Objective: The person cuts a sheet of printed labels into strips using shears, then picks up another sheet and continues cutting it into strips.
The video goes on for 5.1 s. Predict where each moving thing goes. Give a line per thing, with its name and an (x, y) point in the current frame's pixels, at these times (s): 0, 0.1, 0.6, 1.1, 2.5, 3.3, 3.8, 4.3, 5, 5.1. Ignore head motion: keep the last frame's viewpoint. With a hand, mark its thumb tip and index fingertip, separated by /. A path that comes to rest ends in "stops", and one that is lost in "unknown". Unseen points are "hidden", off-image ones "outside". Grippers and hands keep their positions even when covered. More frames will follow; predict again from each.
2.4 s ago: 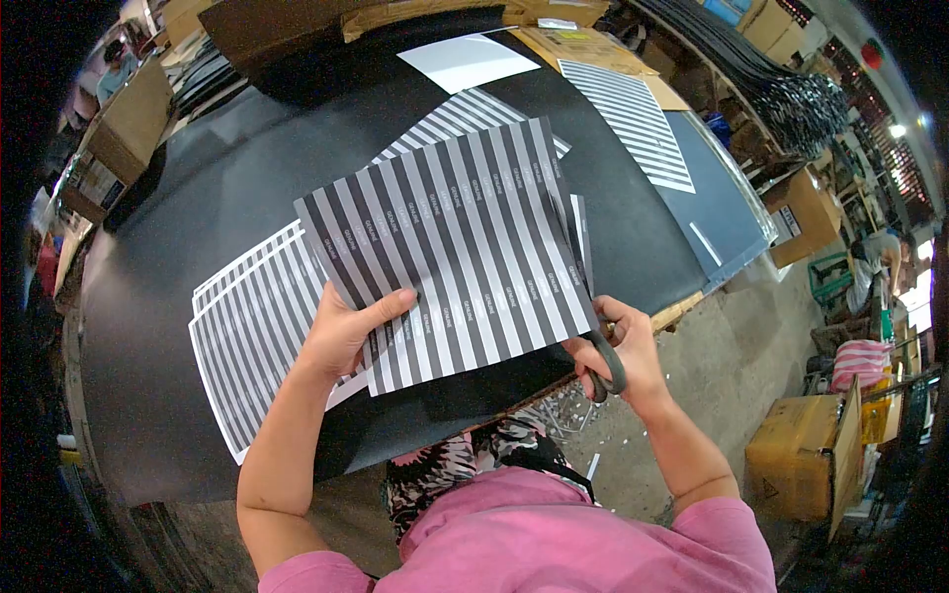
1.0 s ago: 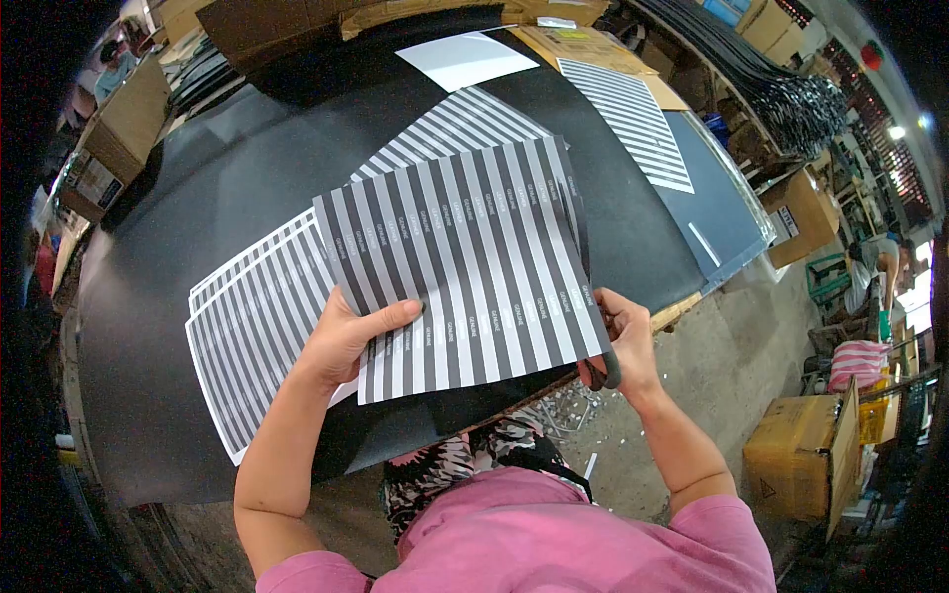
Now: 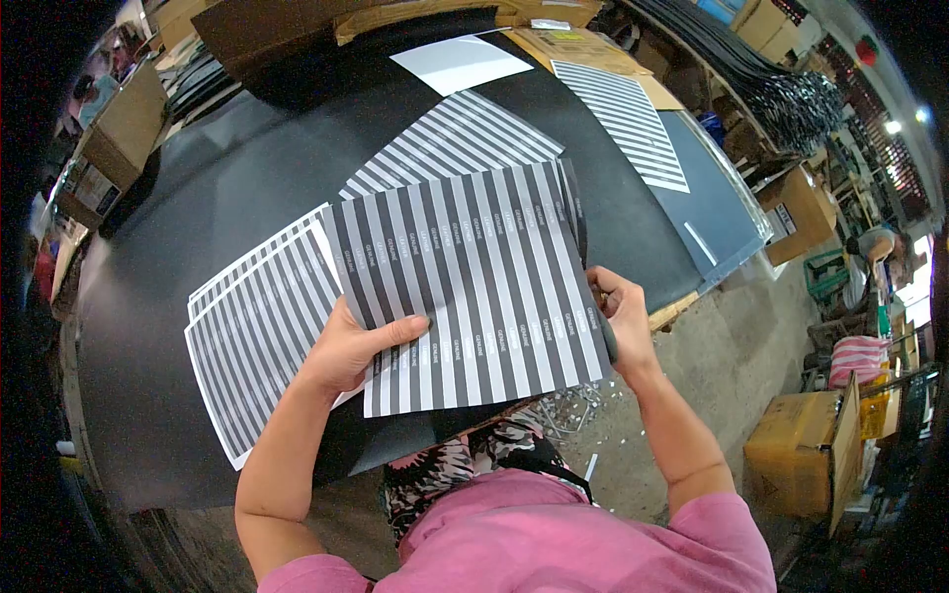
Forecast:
grey and black striped label sheet: (466, 286) (463, 283) (460, 281) (466, 289) (424, 244) (427, 246) (424, 248) (424, 248) (436, 261) (436, 260)
black-handled shears: (584, 264) (582, 260) (579, 258) (580, 252) (568, 345) (568, 339) (570, 343) (570, 343) (570, 319) (570, 313)
left hand: (423, 322)/(403, 285) (421, 319)/(401, 283) (419, 317)/(396, 281) (421, 321)/(395, 285) (392, 285)/(383, 262) (394, 285)/(386, 267) (394, 285)/(384, 264) (394, 285)/(383, 267) (406, 298)/(387, 272) (407, 299)/(392, 274)
right hand: (562, 312)/(569, 289) (558, 307)/(566, 284) (557, 304)/(563, 281) (556, 293)/(563, 276) (553, 406)/(566, 378) (552, 401)/(565, 372) (554, 393)/(567, 375) (556, 391)/(567, 376) (558, 377)/(569, 347) (558, 369)/(566, 339)

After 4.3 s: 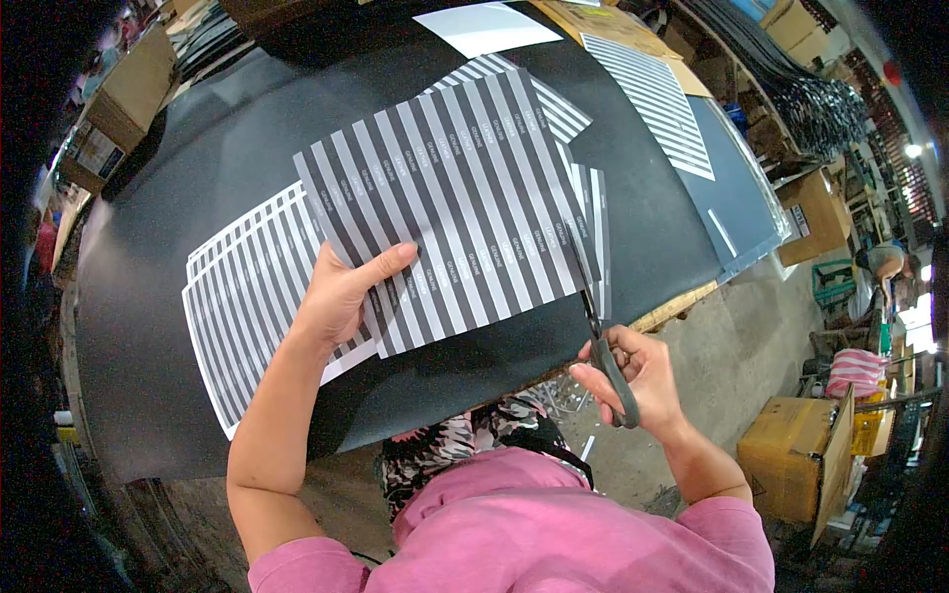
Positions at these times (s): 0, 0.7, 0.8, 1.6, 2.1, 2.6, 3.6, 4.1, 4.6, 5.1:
grey and black striped label sheet: (443, 209) (456, 224) (456, 223) (450, 215) (448, 216) (444, 218) (474, 247) stops
black-handled shears: (593, 322) (594, 296) (595, 289) (592, 282) (587, 281) (583, 282) (599, 270) stops
left hand: (408, 246)/(397, 227) (421, 262)/(401, 233) (423, 263)/(406, 235) (414, 258)/(402, 231) (415, 254)/(398, 226) (414, 254)/(397, 232) (434, 281)/(416, 242) stops
right hand: (575, 372)/(586, 356) (578, 357)/(590, 326) (579, 348)/(588, 316) (574, 336)/(583, 320) (572, 334)/(579, 319) (583, 337)/(569, 322) (579, 332)/(580, 308) (577, 331)/(583, 295) (576, 329)/(582, 294) (577, 323)/(583, 296)

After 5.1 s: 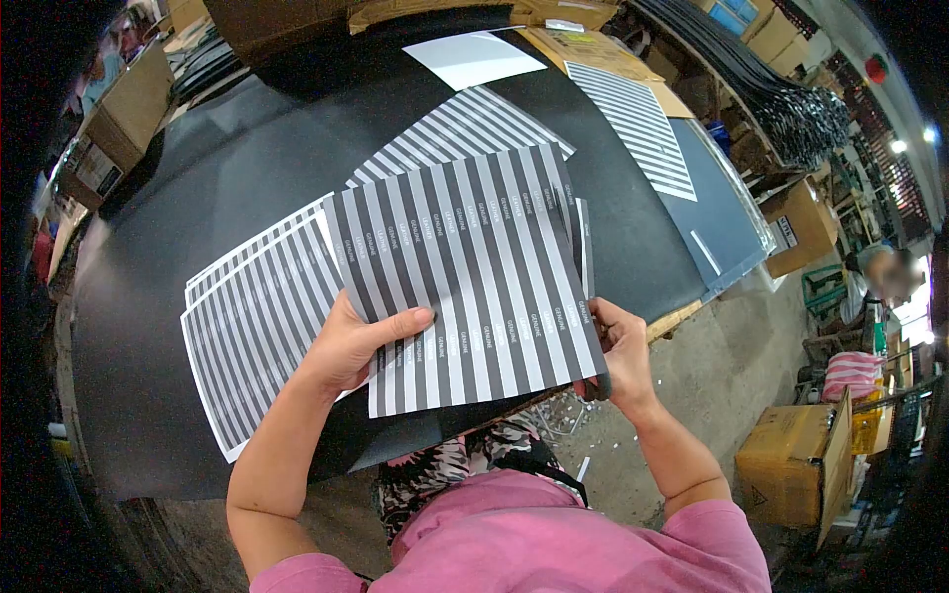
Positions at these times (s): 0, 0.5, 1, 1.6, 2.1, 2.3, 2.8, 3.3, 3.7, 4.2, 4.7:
grey and black striped label sheet: (464, 276) (468, 288) (469, 292) (468, 290) (464, 286) (420, 235) (428, 244) stops
black-handled shears: (584, 294) (586, 286) (584, 269) (583, 268) (576, 266) (589, 290) (566, 356) stops
left hand: (428, 315)/(411, 278) (435, 323)/(418, 286) (437, 327)/(423, 286) (435, 324)/(423, 287) (430, 315)/(411, 283) (390, 274)/(372, 250) (401, 281)/(389, 258) stops
right hand: (561, 348)/(567, 323) (559, 339)/(566, 310) (558, 322)/(565, 295) (557, 319)/(565, 296) (560, 314)/(564, 293) (568, 340)/(572, 324) (553, 417)/(561, 388) (551, 413)/(559, 384) (547, 415)/(559, 384) (550, 407)/(561, 385) (549, 406)/(562, 385)

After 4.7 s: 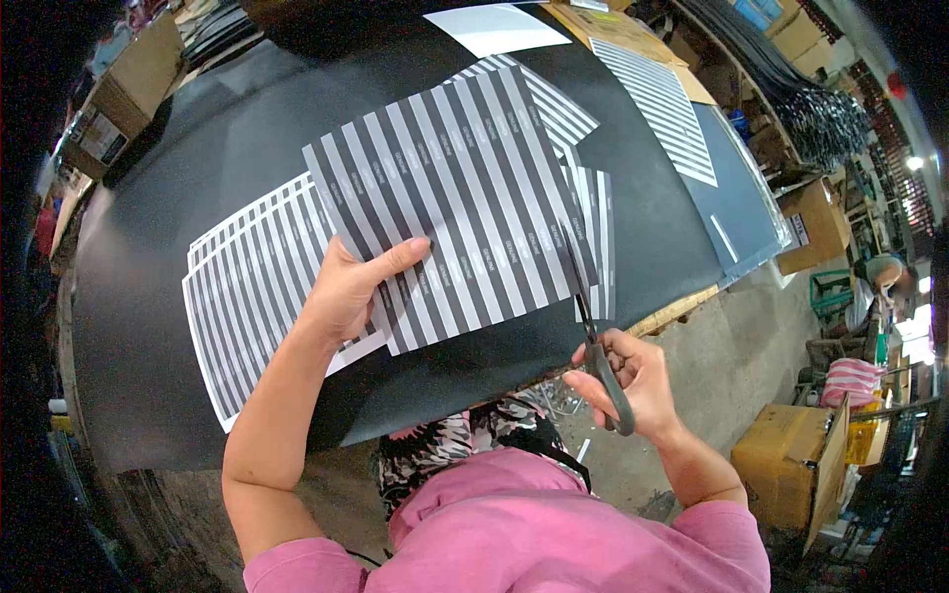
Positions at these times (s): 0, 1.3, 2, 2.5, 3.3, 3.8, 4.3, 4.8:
grey and black striped label sheet: (449, 208) (458, 219) (452, 219) (449, 219) (485, 248) (482, 241) stops
black-handled shears: (589, 326) (585, 288) (581, 285) (576, 285) (598, 271) stops
right hand: (567, 381)/(580, 360) (568, 343)/(578, 321) (569, 334)/(573, 325) (568, 333)/(568, 320) (573, 337)/(575, 306) (564, 329)/(574, 295) (566, 324)/(575, 296) (571, 323)/(575, 298)

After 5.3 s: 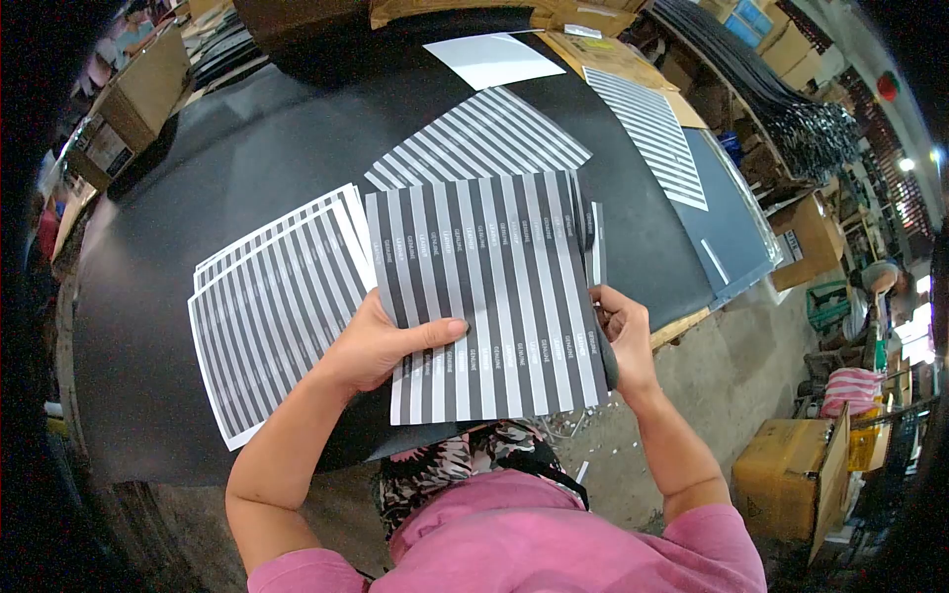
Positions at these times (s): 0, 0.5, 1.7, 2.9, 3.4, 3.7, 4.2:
grey and black striped label sheet: (486, 295) (481, 287) (483, 295) (450, 223) stops
black-handled shears: (589, 280) (584, 268) (574, 254) (569, 351) stops
left hand: (460, 327)/(453, 289) (457, 321)/(448, 284) (462, 322)/(455, 294) (424, 272)/(421, 260) stops
right hand: (563, 332)/(572, 301) (559, 320)/(567, 293) (555, 294)/(560, 278) (548, 408)/(560, 380) stops

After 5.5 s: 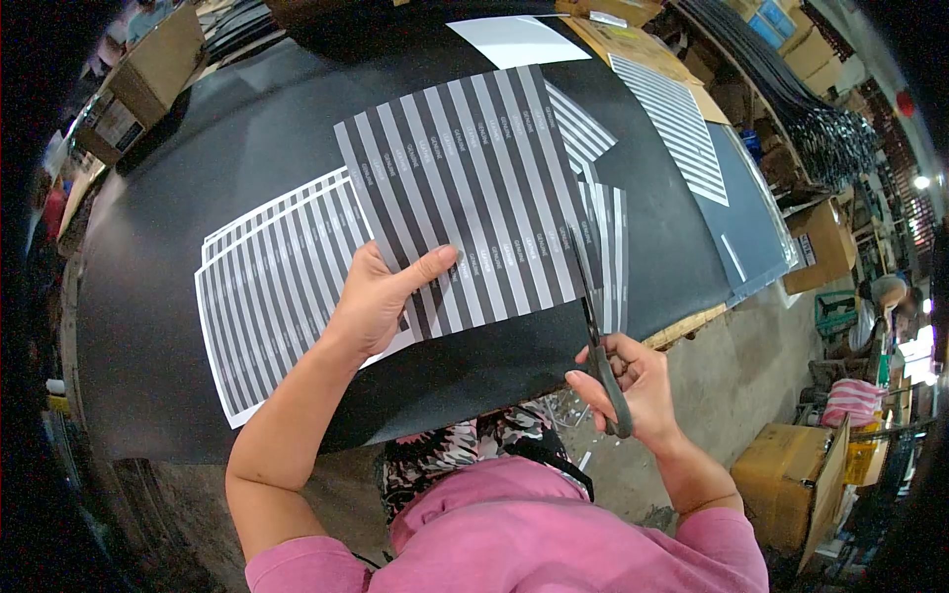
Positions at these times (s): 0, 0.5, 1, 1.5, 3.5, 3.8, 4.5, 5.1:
grey and black striped label sheet: (473, 200) (480, 204) (480, 212) (477, 210) hidden (476, 226) (479, 246) (504, 267)
black-handled shears: (593, 328) (590, 320) (593, 287) (591, 287) hidden hidden (595, 323) (600, 309)
right hand: (570, 381)/(585, 362) (571, 374)/(584, 352) (571, 342)/(586, 323) (568, 337)/(582, 324) unknown

